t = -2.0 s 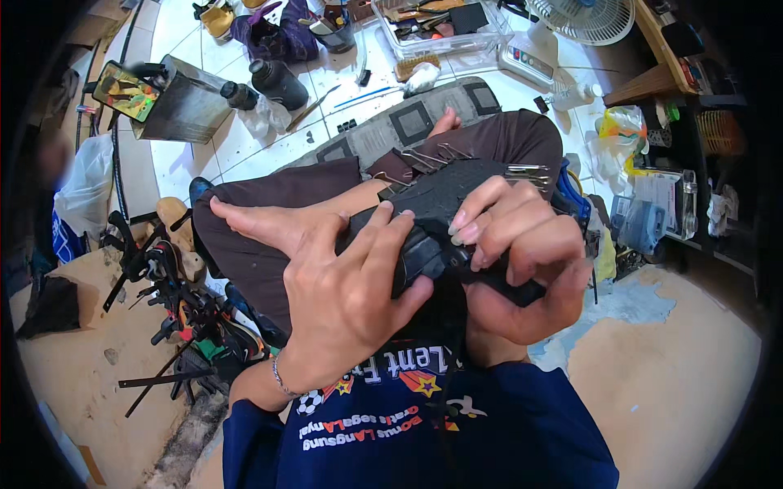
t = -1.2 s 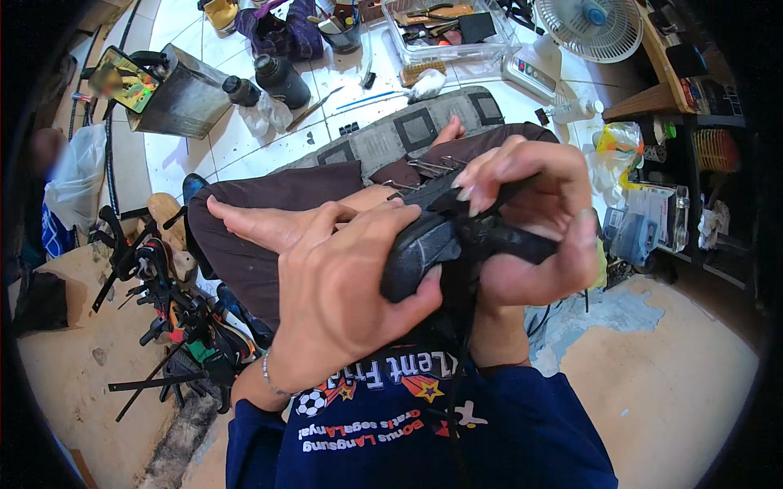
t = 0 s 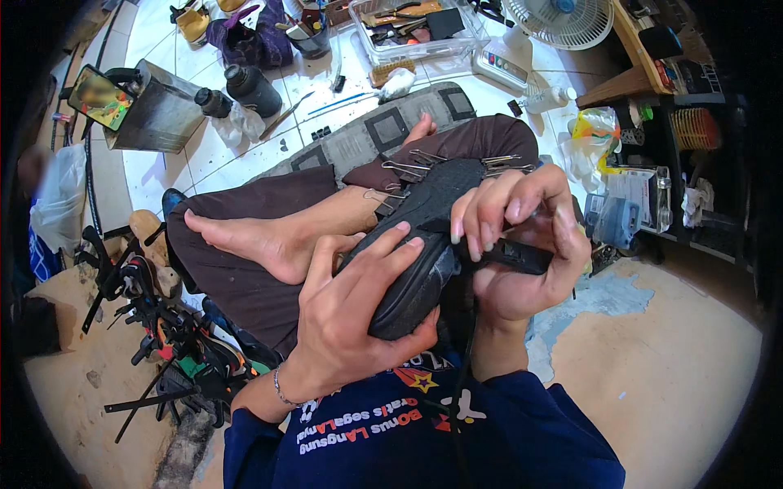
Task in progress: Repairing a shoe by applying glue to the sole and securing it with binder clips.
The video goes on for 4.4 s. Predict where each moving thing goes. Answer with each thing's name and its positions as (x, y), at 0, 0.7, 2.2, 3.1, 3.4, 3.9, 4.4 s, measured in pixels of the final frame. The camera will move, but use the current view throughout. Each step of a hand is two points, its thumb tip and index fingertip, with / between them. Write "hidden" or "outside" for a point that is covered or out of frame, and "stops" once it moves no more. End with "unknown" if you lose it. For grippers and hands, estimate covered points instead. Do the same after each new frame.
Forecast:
black shoe with binder clips: (422, 238) (383, 250) (102, 315) (123, 364) (130, 374) (102, 317) (172, 279)
black spring clamp: (504, 253) (423, 186) (111, 236) (91, 276) hidden hidden hidden
dark sneaker with blue lining: (543, 235) (543, 235) (543, 235) (543, 235) (543, 235) (543, 235) (531, 214)
left hand: (421, 306)/(420, 244) (384, 284)/(370, 216) (149, 268)/(160, 194) (170, 305)/(151, 233) (189, 291)/(152, 233) (212, 310)/(174, 267) (233, 307)/(215, 281)
right hand: (584, 207)/(520, 214) (483, 150)/(417, 126) (211, 344)/(165, 231) (200, 358)/(144, 274) (207, 336)/(165, 277) (231, 295)/(215, 241) (529, 176)/(543, 182)

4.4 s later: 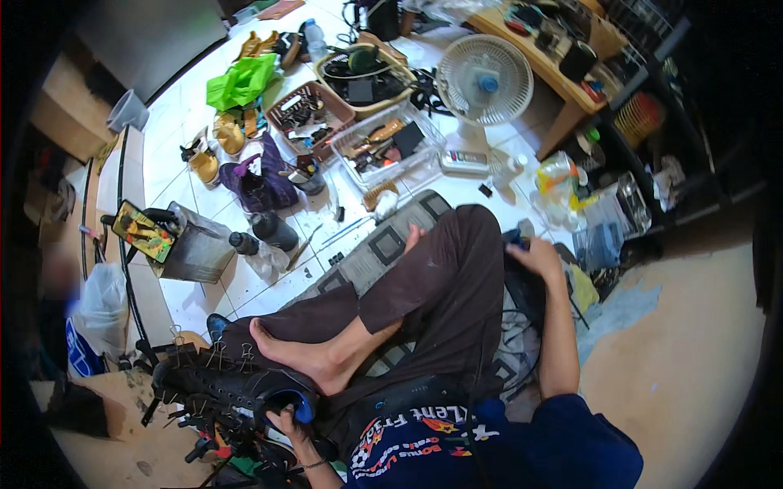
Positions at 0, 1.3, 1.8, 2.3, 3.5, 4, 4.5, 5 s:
black shoe with binder clips: (232, 385) (252, 365) (266, 360) (282, 359) stops
dark sneaker with blue lining: (524, 275) (378, 150) stops
grey cloth: (554, 270) (554, 270) (542, 283) (609, 248) (208, 377) (238, 427) (235, 429) (214, 415)
black bar clamp: (584, 293) (584, 293) (584, 293) (584, 293) (535, 291) (546, 282) (560, 269) (582, 247)
left hand: (288, 407)/(268, 388) (288, 403)/(279, 386) (278, 404)/(281, 406) (239, 398)/(240, 401) (212, 392)/(196, 385) (212, 413)/(200, 411) (205, 425)/(198, 424) (188, 408)/(171, 407)
right hand: (510, 245)/(525, 244) (498, 186)/(497, 185) (551, 269)/(560, 263) (638, 235)/(639, 231) (542, 300)/(551, 300) (541, 307)/(545, 314) (580, 286)/(580, 294) (578, 264)/(584, 276)

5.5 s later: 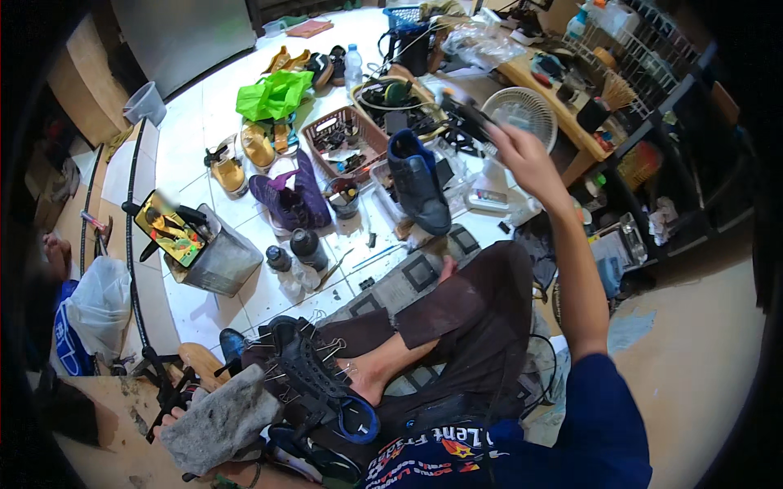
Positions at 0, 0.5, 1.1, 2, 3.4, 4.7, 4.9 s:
grey cloth: (223, 422) (228, 431) (269, 423) (356, 386) (434, 237) (432, 265) (430, 280)
black bar clamp: (467, 117) (389, 109) hidden hidden hidden hidden hidden
dark grey fabric piece: (536, 248) (547, 245) (553, 243) (547, 278) stops
left hand: (200, 423)/(180, 424) (226, 420)/(205, 420) (234, 386)/(213, 374) (292, 440)/(313, 392) (446, 281)/(406, 229) (419, 274)/(400, 232) (425, 296)/(398, 236)
right hand: (494, 134)/(498, 146) (402, 116)/(408, 114) (545, 284)/(549, 277) (396, 387)/(346, 378) (466, 239)/(431, 192) (443, 298)/(406, 244) (457, 321)/(404, 250)

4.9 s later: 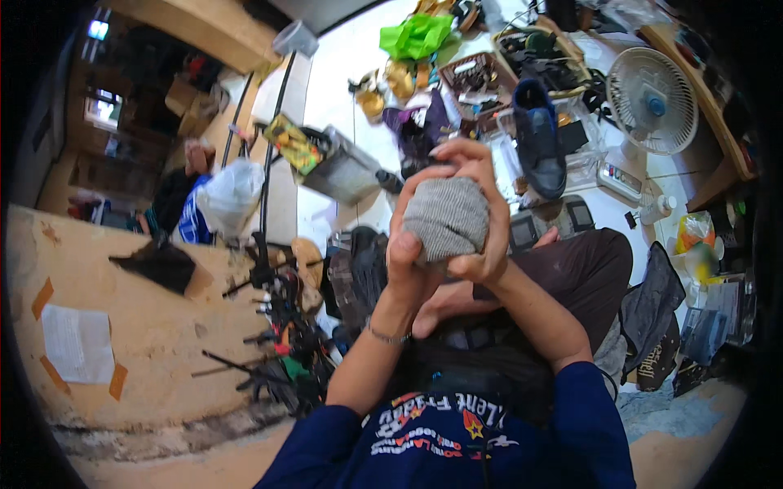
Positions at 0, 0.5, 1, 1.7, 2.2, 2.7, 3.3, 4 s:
black shoe with binder clips: (361, 275) (361, 275) (366, 289) (373, 290) (372, 288) (362, 286) (361, 285) (346, 289)
grey cloth: (445, 220) (377, 301) (390, 344) (397, 347) (398, 344) (398, 342) (391, 334) (371, 324)
left hand: (406, 226)/(440, 172) (387, 331)/(365, 268) (387, 362)/(398, 337) (383, 359)/(384, 341) (394, 347)/(386, 343) (388, 357)/(387, 333) (397, 334)/(392, 331) (387, 348)/(376, 314)
right hand: (449, 270)/(441, 186) (385, 338)/(365, 257) (419, 360)/(415, 339) (403, 365)/(413, 328) (403, 360)/(411, 324) (402, 357)/(413, 328) (402, 355)/(414, 328) (397, 346)/(409, 325)

